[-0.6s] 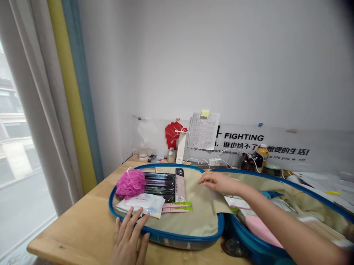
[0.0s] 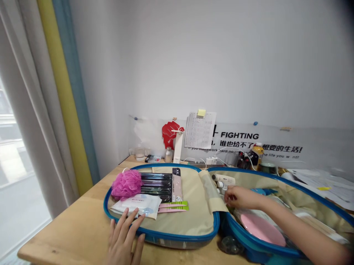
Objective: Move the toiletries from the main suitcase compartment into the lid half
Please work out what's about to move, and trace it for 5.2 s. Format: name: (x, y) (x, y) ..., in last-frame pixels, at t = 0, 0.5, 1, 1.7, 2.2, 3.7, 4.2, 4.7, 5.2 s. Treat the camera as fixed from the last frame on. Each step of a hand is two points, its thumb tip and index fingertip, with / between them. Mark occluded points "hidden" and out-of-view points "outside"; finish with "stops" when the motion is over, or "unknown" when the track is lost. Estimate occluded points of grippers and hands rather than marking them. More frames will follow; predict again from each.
green stick sachet: hidden (246, 179) (178, 200) (170, 214) stops
small cream bottle with dark cap: (225, 180) (225, 180) (225, 180) (225, 180) hidden (169, 186) (148, 189) (151, 192) (151, 192)
right hand: (231, 204)/(227, 204) (240, 165)/(243, 168) (188, 186)/(187, 190) (186, 215)/(177, 217) (206, 176)/(204, 178) (173, 177)/(174, 180) (151, 183)/(153, 183) (183, 169)/(185, 170) (225, 186)/(225, 184)

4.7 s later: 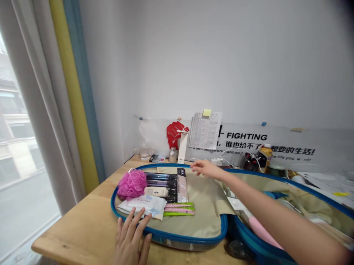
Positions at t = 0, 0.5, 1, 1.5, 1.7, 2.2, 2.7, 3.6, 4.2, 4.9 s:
small grey bottle with white cap: (233, 187) (233, 187) (233, 182) (171, 176) (158, 182) stops
small white bottle: (238, 195) (238, 195) (238, 195) (238, 195) (238, 195) (238, 195) (235, 194) (168, 176) (158, 178) (158, 178)
right hand: (189, 170)/(190, 170) (231, 188)/(232, 186) (229, 181)/(232, 181) (170, 178)/(172, 176) (158, 183)/(160, 181) (195, 167)/(196, 168) (232, 195)/(233, 193) (166, 180)/(168, 174) (180, 168)/(181, 167) (241, 205)/(241, 201)

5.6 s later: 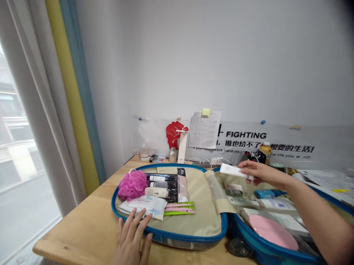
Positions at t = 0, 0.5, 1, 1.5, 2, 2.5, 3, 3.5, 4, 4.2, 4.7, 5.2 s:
white squeeze tube: (235, 172) (152, 194) (150, 198) stops
small white and orange box: (234, 187) (234, 187) (234, 187) (234, 187) (234, 187) (231, 186) (202, 183) (173, 214) stops
clear bottle with white cap: (236, 193) (236, 193) (236, 193) (236, 193) (236, 193) (236, 193) (236, 193) (236, 193) (236, 193) (236, 193) (232, 191) (238, 169)
right hand: (236, 168)/(236, 171) (151, 187)/(152, 191) (154, 197)/(157, 192) (240, 190)/(241, 188) (235, 192)/(235, 188) (228, 187)/(230, 185) (203, 181)/(201, 182) (176, 213)/(176, 214) (201, 175)/(203, 176) (222, 183)/(225, 182) (230, 195)/(231, 191) (242, 172)/(242, 170)

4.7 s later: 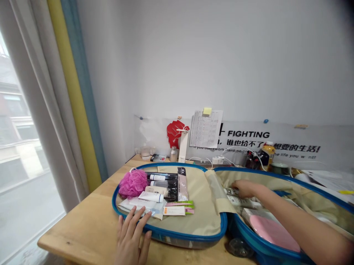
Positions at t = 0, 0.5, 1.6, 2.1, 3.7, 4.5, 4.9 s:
clear bottle with white cap: (233, 191) (239, 168) (157, 182) (157, 189) stops
pale green and white tube: (244, 202) (244, 202) (244, 202) (244, 202) hidden (152, 179) (158, 181)
right hand: (232, 195)/(232, 191) (244, 172)/(243, 170) (156, 190)/(159, 181) (161, 195)/(160, 185) unknown

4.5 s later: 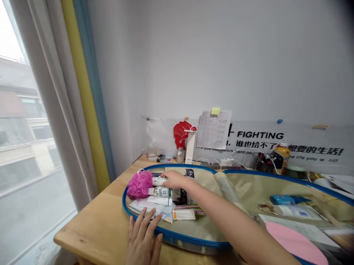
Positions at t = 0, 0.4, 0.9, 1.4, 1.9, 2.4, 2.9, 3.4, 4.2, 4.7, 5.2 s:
pink round sponge in clear wrapper: (296, 243) (296, 243) (298, 244) (305, 237) (202, 180) (190, 192) (194, 190) stops
long white carton: (301, 231) (301, 231) (301, 231) (301, 231) (301, 231) (301, 231) (301, 231) (301, 231) (280, 198) (165, 207) (161, 211)
right hand: (159, 183)/(159, 179) (197, 166)/(193, 165) (317, 259)/(272, 218) (294, 222)/(295, 219) (201, 173)/(202, 172) (194, 186)/(196, 183) (191, 200)/(191, 189) (214, 180)/(213, 176) (277, 198)/(253, 181) (162, 203)/(159, 193) (164, 202)/(154, 199)

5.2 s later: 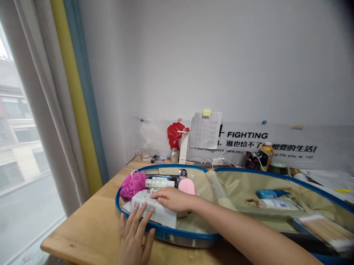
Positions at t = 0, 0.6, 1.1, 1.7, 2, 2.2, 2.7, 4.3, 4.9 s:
black cylindrical bottle: (310, 244) (310, 244) (275, 216) (163, 168) (160, 172) (165, 174) stops
small blue bottle: (269, 194) (269, 194) (269, 194) (269, 194) (269, 194) (269, 194) hidden (183, 190) (181, 191)
right hand: (156, 201)/(147, 199) (259, 203)/(254, 204) (301, 227)/(279, 215) (166, 172)/(167, 165) (159, 174)/(160, 168) (168, 170)/(167, 164) unknown

